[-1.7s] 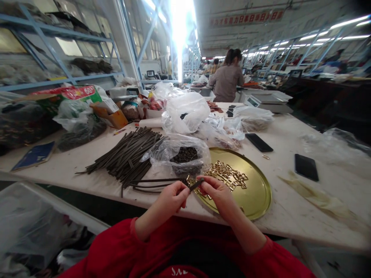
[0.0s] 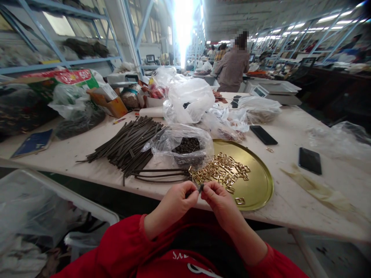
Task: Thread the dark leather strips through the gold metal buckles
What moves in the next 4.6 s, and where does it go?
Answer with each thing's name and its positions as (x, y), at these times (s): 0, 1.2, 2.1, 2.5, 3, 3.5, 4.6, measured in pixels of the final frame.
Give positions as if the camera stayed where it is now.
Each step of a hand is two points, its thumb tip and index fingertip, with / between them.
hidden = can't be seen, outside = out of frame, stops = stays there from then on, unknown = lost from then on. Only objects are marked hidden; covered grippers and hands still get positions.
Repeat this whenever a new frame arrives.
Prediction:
dark leather strip: (192, 192) (199, 201) (204, 188) (201, 176) (196, 173) (197, 184) (198, 186)
gold metal buckle: hidden hidden hidden hidden (220, 158) (203, 189) (204, 193)
small dark leather loop: (201, 188) (206, 200) (199, 191) (198, 177) hidden hidden hidden
left hand: (196, 192)/(197, 198) (197, 201)/(198, 209) (197, 193)/(201, 179) (198, 177)/(199, 181) (194, 176)/(194, 181) (200, 192)/(197, 197) (200, 194)/(197, 197)
right hand: (206, 188)/(207, 192) (207, 198)/(205, 196) (202, 189)/(198, 190) (210, 172)/(207, 172) (220, 160)/(219, 161) (208, 188)/(205, 185) (204, 196)/(203, 187)

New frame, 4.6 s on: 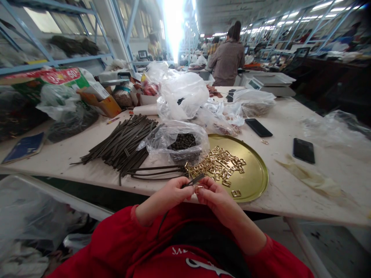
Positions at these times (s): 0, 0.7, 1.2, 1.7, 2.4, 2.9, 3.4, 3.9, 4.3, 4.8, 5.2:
dark leather strip: (193, 181) (194, 177) (194, 176) (193, 176) (199, 181) (199, 181) (200, 179) (198, 177) (199, 182) (198, 185) (193, 190)
gold metal buckle: (198, 188) (197, 188) (196, 190) (196, 188) hidden hidden hidden (202, 189) (211, 185) (204, 182) (200, 186)
left hand: (195, 189)/(192, 193) (195, 185)/(193, 190) (195, 183)/(193, 189) (195, 183)/(193, 188) (197, 185)/(197, 185) (198, 185)/(200, 181) (199, 183)/(198, 185) (202, 184)/(198, 188) (197, 187)/(198, 194) (196, 188)/(199, 195) (195, 193)/(197, 196)
right hand: (198, 191)/(198, 182) (198, 186)/(198, 189) (196, 187)/(197, 192) (195, 189)/(196, 192) (198, 186)/(196, 185) (200, 186)/(199, 184) (201, 186)/(200, 186) (202, 188)/(201, 188) (212, 184)/(210, 178) (205, 181)/(205, 177) (201, 182)/(201, 182)

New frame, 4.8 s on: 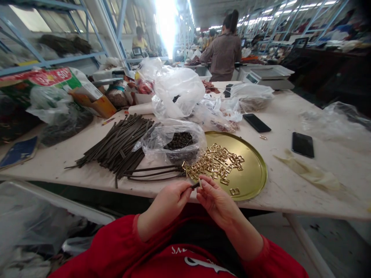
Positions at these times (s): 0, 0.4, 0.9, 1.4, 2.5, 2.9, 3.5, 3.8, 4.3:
dark leather strip: (194, 186) (189, 192) (196, 192) (200, 200) (194, 198) (193, 197) (191, 198) (193, 201) (188, 191)
gold metal buckle: (200, 183) (196, 187) (192, 199) (193, 199) (196, 199) (195, 195) (194, 198) (196, 200) hidden
left hand: (192, 189)/(196, 196) (191, 195)/(193, 198) (196, 199)/(193, 202) (196, 201)/(193, 206) (195, 199)/(193, 204) (194, 202)/(200, 200) (191, 199)/(198, 196) (194, 202)/(197, 185) (193, 195)/(199, 196)
right hand: (201, 183)/(201, 178) (197, 184)/(198, 183) (194, 190)/(194, 196) (205, 202)/(199, 200) (198, 197)/(200, 197) (198, 198)/(199, 200) (202, 202)/(193, 195) (199, 198)/(197, 191) (193, 186)/(192, 182)

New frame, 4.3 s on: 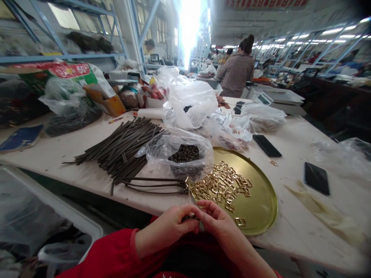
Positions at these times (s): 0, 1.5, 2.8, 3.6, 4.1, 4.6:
dark leather strip: (192, 218) (177, 193) (181, 193) (179, 200) (181, 208) (180, 210)
gold metal buckle: hidden (180, 191) (184, 186) (182, 191) (185, 207) (188, 208)
small dark leather loop: hidden hidden (186, 193) (184, 199) (185, 213) (184, 216)
left hand: (198, 224)/(204, 226) (179, 194)/(176, 196) (184, 197)/(184, 197) (179, 205)/(184, 195) (184, 206)/(186, 197) (183, 208)/(179, 204)
right hand: (199, 213)/(197, 206) (184, 160)/(181, 158) (187, 192)/(184, 187) (184, 202)/(183, 198) (186, 207)/(181, 199) (187, 213)/(183, 202)

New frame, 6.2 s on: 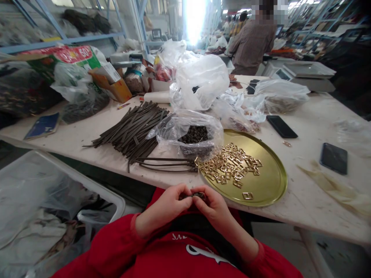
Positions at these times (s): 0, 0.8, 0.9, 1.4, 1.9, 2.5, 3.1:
dark leather strip: (188, 197) (188, 203) (188, 203) (192, 201) (193, 213) (191, 201) (192, 198)
gold metal buckle: (201, 195) (209, 200) (210, 200) (211, 201) (206, 200) (200, 199) (201, 198)
small dark leather loop: hidden (195, 203) (196, 203) (197, 201) (198, 214) (196, 202) (195, 198)
left hand: (192, 200)/(191, 201) (193, 211)/(196, 202) (194, 210)/(196, 203) (196, 206)/(195, 200) (196, 219)/(198, 215) (192, 203)/(192, 203) (192, 201)/(193, 207)
right hand: (194, 199)/(191, 194) (198, 197)/(199, 202) (199, 196)/(200, 202) (198, 199)/(202, 202) (202, 210)/(197, 208) (201, 199)/(200, 194) (204, 200)/(202, 190)

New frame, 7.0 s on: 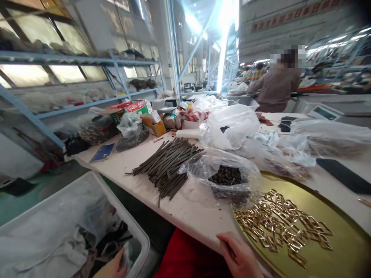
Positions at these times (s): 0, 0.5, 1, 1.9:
dark leather strip: hidden (185, 149) (212, 142) (216, 209)
left hand: (132, 257)/(134, 248) (191, 154)/(189, 154) (209, 154)/(208, 155) (221, 218)/(220, 222)

